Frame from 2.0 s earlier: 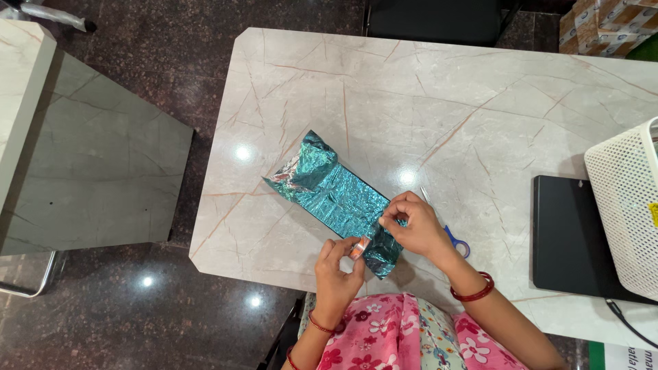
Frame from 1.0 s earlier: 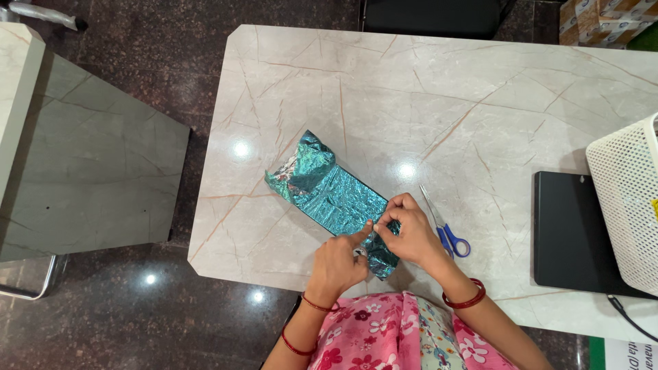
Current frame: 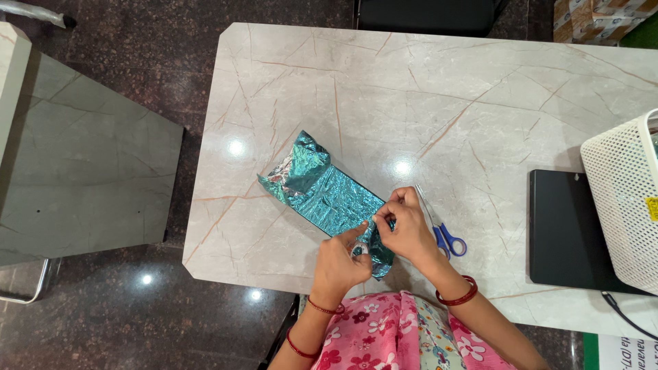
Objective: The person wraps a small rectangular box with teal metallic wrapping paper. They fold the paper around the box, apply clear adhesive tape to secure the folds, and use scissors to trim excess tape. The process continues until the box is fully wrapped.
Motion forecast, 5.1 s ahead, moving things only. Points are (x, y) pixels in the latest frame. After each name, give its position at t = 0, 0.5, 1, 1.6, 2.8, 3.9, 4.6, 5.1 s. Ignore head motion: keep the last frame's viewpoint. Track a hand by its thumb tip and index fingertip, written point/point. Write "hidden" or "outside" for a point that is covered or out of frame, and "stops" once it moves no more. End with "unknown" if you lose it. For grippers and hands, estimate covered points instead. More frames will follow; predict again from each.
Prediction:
left hand: (359, 253)/(364, 224) (360, 252)/(364, 223) (359, 252)/(362, 223) (364, 259)/(356, 238) (360, 260)/(353, 249) (352, 267)/(351, 256) (352, 266)/(349, 257) (359, 265)/(353, 249)
right hand: (376, 218)/(379, 216) (374, 216)/(379, 215) (373, 217)/(379, 215) (372, 217)/(386, 208) (364, 229)/(382, 214) (357, 245)/(385, 210) (362, 248)/(385, 215) (438, 264)/(451, 250)

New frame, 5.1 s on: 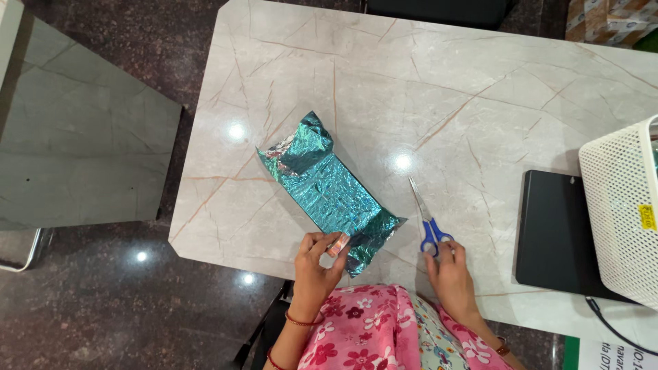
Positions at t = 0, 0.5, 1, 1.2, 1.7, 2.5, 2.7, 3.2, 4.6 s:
small roll of clear tape: (337, 245) (331, 237) (326, 239) (325, 240) (325, 241) (327, 243) (318, 244) (282, 221) (258, 186)
blue-handled scissors: (429, 222) (449, 218) (399, 272) (395, 270) (392, 268) (367, 263) (365, 264) (435, 208) (428, 209)
left hand: (345, 251)/(339, 234) (340, 238)/(339, 230) (332, 242)/(334, 234) (330, 242)/(333, 235) (329, 242)/(334, 235) (331, 244)/(334, 234) (322, 246)/(325, 236) (282, 221)/(287, 223) (288, 184)/(267, 175)
right hand: (426, 255)/(440, 242) (448, 250)/(438, 251) (433, 292)/(400, 290) (424, 286)/(397, 293) (416, 281)/(398, 290) (377, 288)/(377, 286) (375, 291)/(380, 287) (440, 228)/(455, 221) (338, 274)/(343, 231)

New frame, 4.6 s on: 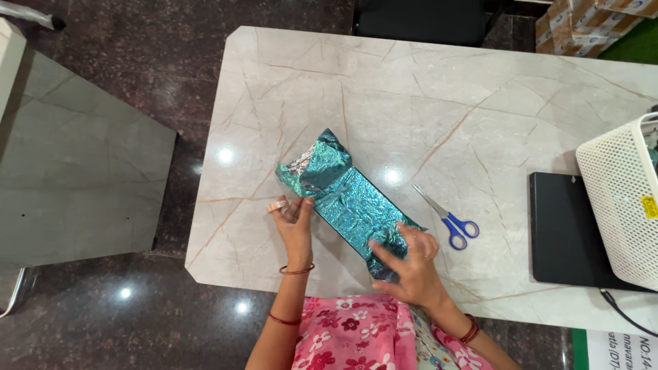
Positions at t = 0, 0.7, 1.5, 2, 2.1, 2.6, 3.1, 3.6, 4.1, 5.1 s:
box wrapped in teal metallic paper: (355, 207) (352, 202) (353, 202) (351, 201) (353, 201) (352, 200) (351, 199) (355, 203) (358, 204) (386, 204)
small roll of clear tape: (278, 207) (288, 201) (306, 183) (285, 174) (289, 174) (304, 182) (293, 181) (277, 210) (281, 211) (289, 214)
left hand: (308, 203)/(285, 196) (331, 201)/(300, 198) (310, 187)/(302, 190) (288, 173)/(294, 170) (304, 186)/(303, 168) (326, 183)/(319, 177) (315, 175)/(306, 177) (288, 204)/(279, 205) (312, 226)/(299, 181) (373, 234)/(378, 165)
right hand: (371, 285)/(374, 243) (328, 263)/(332, 208) (343, 254)/(351, 214) (343, 255)/(350, 214) (343, 256)/(351, 215) (344, 251)/(348, 216) (344, 252)/(348, 217) (330, 269)/(339, 198) (438, 203)/(433, 184) (443, 228)/(414, 205)

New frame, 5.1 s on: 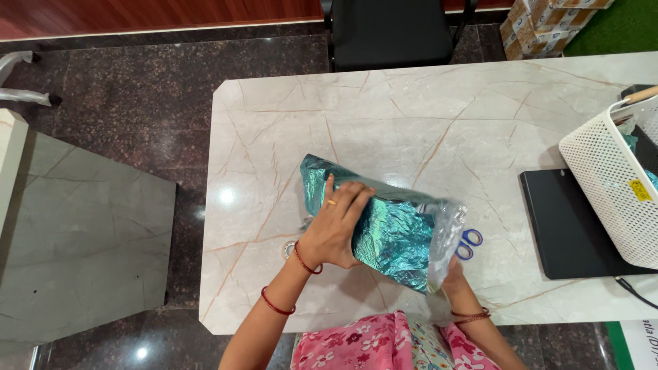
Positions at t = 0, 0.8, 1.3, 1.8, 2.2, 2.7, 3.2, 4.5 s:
box wrapped in teal metallic paper: (382, 226) (371, 241) (370, 250) (374, 246) (371, 248) (366, 244) stops
left hand: (375, 258)/(369, 191) (368, 267)/(321, 223) (376, 288)/(317, 237) (381, 290)/(334, 253) (360, 288)/(320, 248) (327, 240)/(332, 218) (334, 245)/(335, 212) (337, 235)/(328, 200)
right hand: (442, 240)/(410, 221) (395, 270)/(393, 243) (394, 281)/(409, 229) (390, 235)/(389, 207) (355, 224)/(347, 204) (364, 231)/(362, 228) (343, 244)/(364, 226) (346, 240)/(364, 241)

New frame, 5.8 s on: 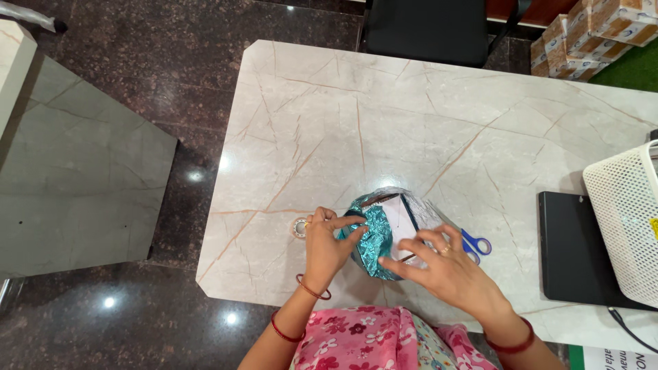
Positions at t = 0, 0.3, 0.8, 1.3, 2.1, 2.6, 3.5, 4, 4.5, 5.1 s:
left hand: (364, 232)/(359, 219) (368, 234)/(364, 221) (366, 233)/(363, 221) (364, 235)/(365, 225) (378, 241)/(369, 224) (379, 234)/(367, 222) (380, 234)/(371, 225) (380, 236)/(370, 226) (391, 251)/(370, 226) (387, 236)/(371, 223)
right hand: (412, 273)/(386, 267) (392, 271)/(393, 263) (382, 253)/(381, 246) (374, 249)/(378, 237) (430, 244)/(461, 216) (413, 233)/(422, 225) (395, 240)/(396, 224) (384, 273)/(392, 230) (387, 283)/(393, 233) (409, 236)/(423, 228)

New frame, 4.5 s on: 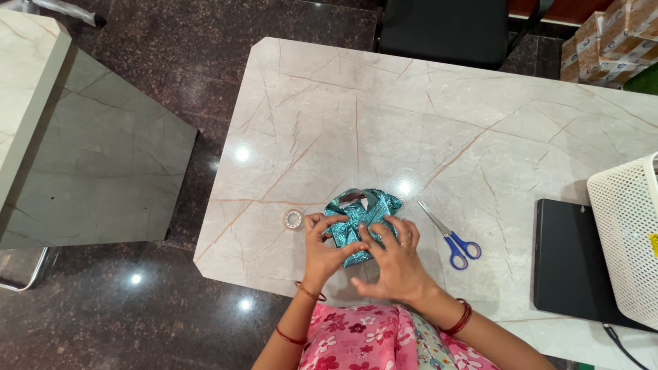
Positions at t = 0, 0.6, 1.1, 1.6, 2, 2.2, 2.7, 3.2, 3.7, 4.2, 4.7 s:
left hand: (365, 248)/(346, 222) (360, 233)/(346, 219) (359, 233)/(349, 219) (356, 228)/(347, 219) (356, 230)/(351, 220) (357, 230)/(351, 219) (340, 235)/(347, 222) (341, 233)/(333, 221) (349, 236)/(346, 219) (342, 238)/(343, 216) (343, 243)/(347, 209)
right hand: (355, 279)/(363, 229) (383, 234)/(398, 226) (392, 231)/(395, 221) (392, 229)/(395, 220) (389, 227)/(395, 222) (394, 240)/(420, 232) (357, 248)/(352, 229) (370, 262)/(370, 257) (346, 298)/(346, 271) (329, 252)/(337, 226) (321, 248)/(343, 223)

